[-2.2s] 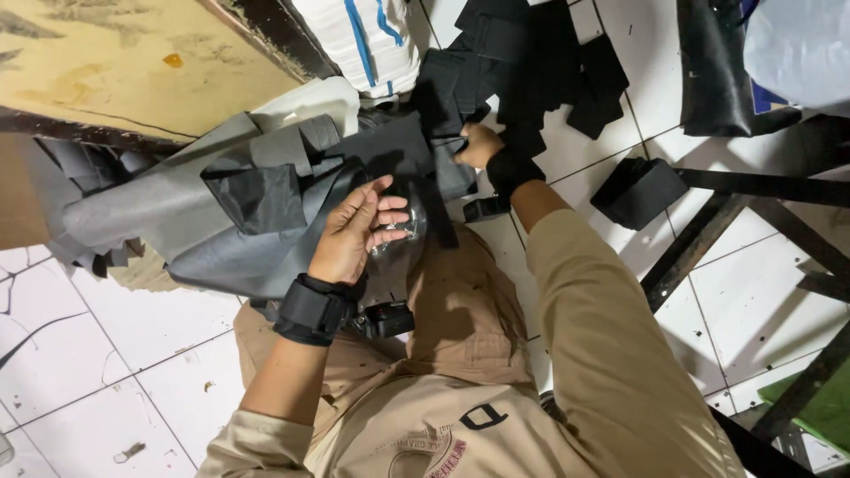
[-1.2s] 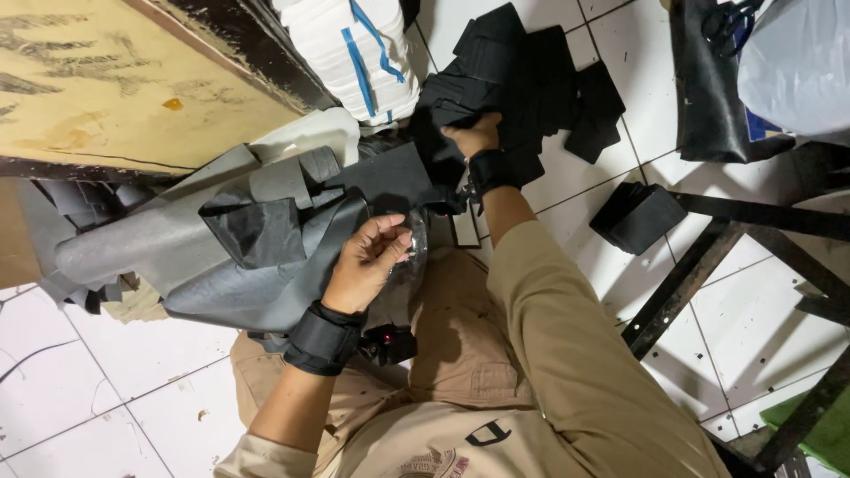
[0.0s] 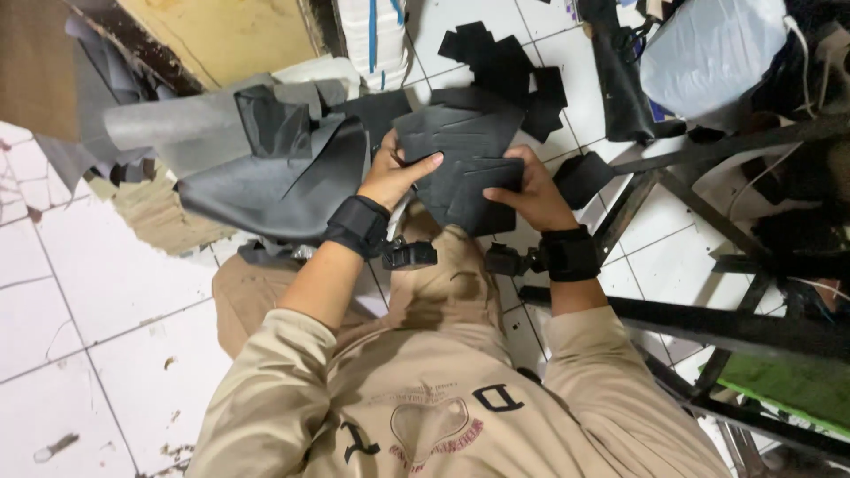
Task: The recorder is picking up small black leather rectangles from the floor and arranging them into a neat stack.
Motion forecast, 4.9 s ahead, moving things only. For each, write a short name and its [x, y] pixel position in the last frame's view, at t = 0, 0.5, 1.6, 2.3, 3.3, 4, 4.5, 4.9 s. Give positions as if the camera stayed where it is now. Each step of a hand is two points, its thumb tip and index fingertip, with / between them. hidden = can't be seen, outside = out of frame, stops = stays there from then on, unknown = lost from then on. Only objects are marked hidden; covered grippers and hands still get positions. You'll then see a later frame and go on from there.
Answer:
stack of black leather rectangles: [458, 159] [429, 212] [442, 222] [440, 229] [435, 241] stops
left hand: [437, 158]/[425, 126] [432, 234]/[429, 208] [441, 235]/[438, 200] [441, 245]/[428, 212] [437, 252]/[437, 229] [440, 258]/[442, 233] [445, 262]/[441, 220] [444, 256]/[434, 217]
right hand: [487, 194]/[501, 163] [444, 240]/[456, 177] [461, 243]/[475, 189] [460, 241]/[467, 188] [468, 231]/[460, 208] [480, 201]/[476, 201] [448, 259]/[457, 199] [448, 252]/[447, 216]

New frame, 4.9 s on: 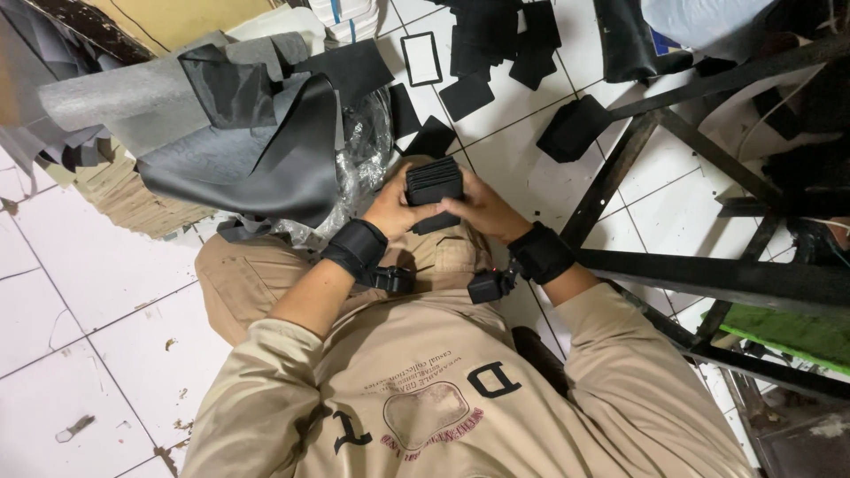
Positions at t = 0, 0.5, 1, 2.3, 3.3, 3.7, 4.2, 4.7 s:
stack of black leather rectangles: [434, 190] [437, 196] [435, 193] [459, 161] [434, 185] [434, 187] [435, 162] [601, 131]
left hand: [441, 207]/[429, 167] [440, 228]/[432, 173] [390, 202]/[387, 192] [374, 177]/[394, 154] [439, 206]/[416, 152] [436, 208]/[410, 142] [440, 172]/[423, 145] [370, 160]/[363, 137]
right hand: [445, 204]/[443, 165] [441, 200]/[441, 174] [450, 187]/[451, 171] [471, 150]/[476, 139] [428, 214]/[445, 135] [429, 206]/[452, 133] [451, 176]/[446, 150] [616, 124]/[609, 128]

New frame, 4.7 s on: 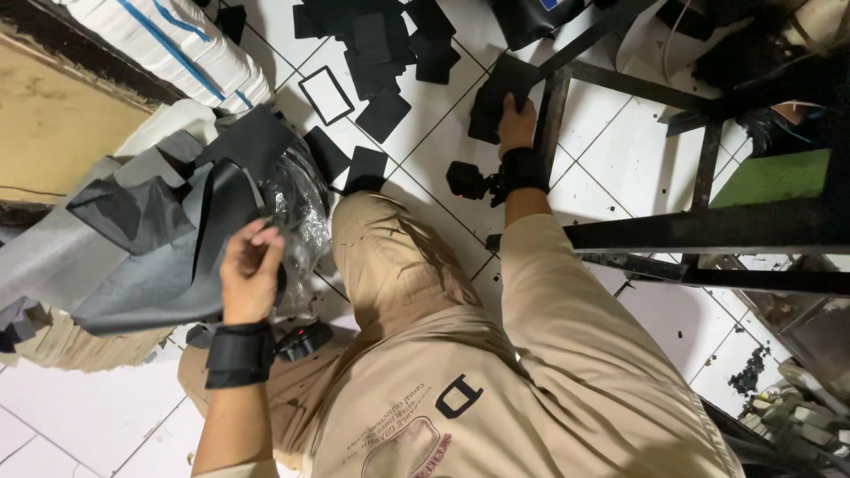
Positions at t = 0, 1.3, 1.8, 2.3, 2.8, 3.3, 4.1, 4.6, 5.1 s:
bunch of black leather rectangles: [365, 170] [365, 170] [353, 179] [325, 155] [334, 133] [343, 186] [276, 211] [276, 280] [280, 292]
left hand: [278, 242]/[263, 223] [261, 260]/[251, 250] [260, 266]/[251, 259] [256, 260]/[252, 253] [257, 260]/[257, 254] [259, 258]/[259, 252] [255, 216]/[294, 214] [235, 277]/[264, 251] [267, 275]/[276, 259]
right hand: [507, 93]/[505, 97] [488, 95]/[512, 78] [370, 185]/[360, 147] [325, 160]/[309, 135] [328, 127]/[332, 113] [347, 178]/[320, 167] [300, 231]/[287, 228] [259, 288]/[209, 253] [255, 252]/[219, 246]

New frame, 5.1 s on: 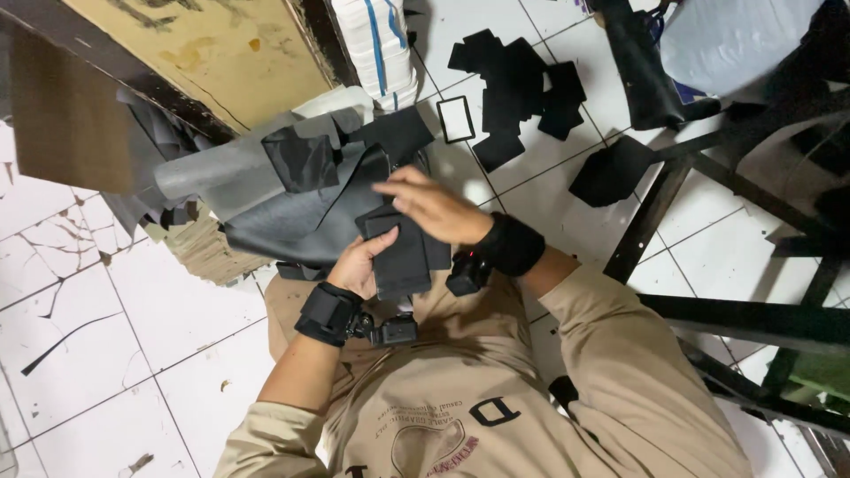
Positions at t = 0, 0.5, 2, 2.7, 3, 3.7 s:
bunch of black leather rectangles: [396, 250] [390, 204] [352, 227] [387, 238] [422, 245] [409, 235]
left hand: [391, 231]/[400, 222] [375, 207]/[385, 178] [342, 213]/[349, 187] [369, 225]/[369, 197] [418, 230]/[416, 189] [433, 218]/[431, 180]
right hand: [397, 205]/[375, 188] [475, 164]/[479, 139] [379, 207]/[379, 188] [430, 194]/[426, 185] [474, 188]/[471, 176] [461, 220]/[461, 187]

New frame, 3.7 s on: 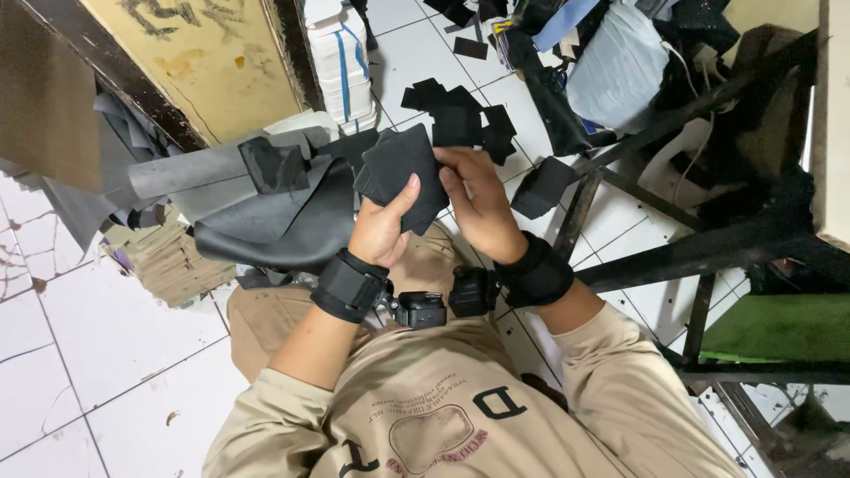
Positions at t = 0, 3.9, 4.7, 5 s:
bunch of black leather rectangles: [456, 129] [456, 129] [439, 133] [433, 128]
left hand: [414, 182]/[410, 153] [289, 204]/[287, 183] [267, 228]/[271, 231] [263, 226]/[268, 231]

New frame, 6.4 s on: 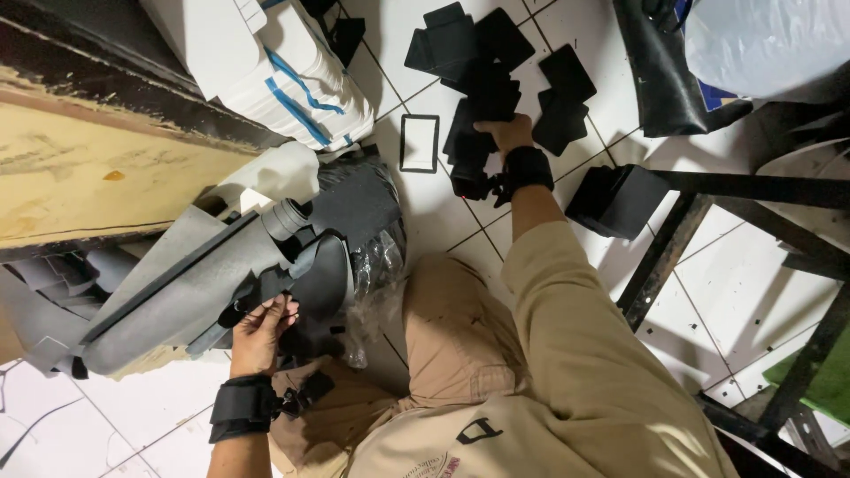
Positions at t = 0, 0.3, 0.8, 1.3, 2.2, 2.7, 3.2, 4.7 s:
bunch of black leather rectangles: [482, 117] [484, 127] [491, 125] [494, 141] [416, 140] [407, 176] [319, 452] outside
white card with black border: [418, 143] [418, 143] [418, 143] [418, 143] [403, 153] [385, 152] [298, 294] hidden
left hand: [279, 302]/[287, 298] [278, 304]/[286, 299] [280, 304]/[288, 299] [278, 304]/[287, 298] [282, 305]/[290, 298] [298, 303]/[303, 293] [281, 290]/[281, 268] [321, 341]/[327, 305]
right hand: [477, 125]/[486, 120] [488, 147]/[508, 130] [482, 152]/[500, 128] [484, 149]/[498, 127] [411, 146]/[418, 130] [414, 166]/[414, 125] [371, 334]/[344, 287] [332, 409]/[339, 321]

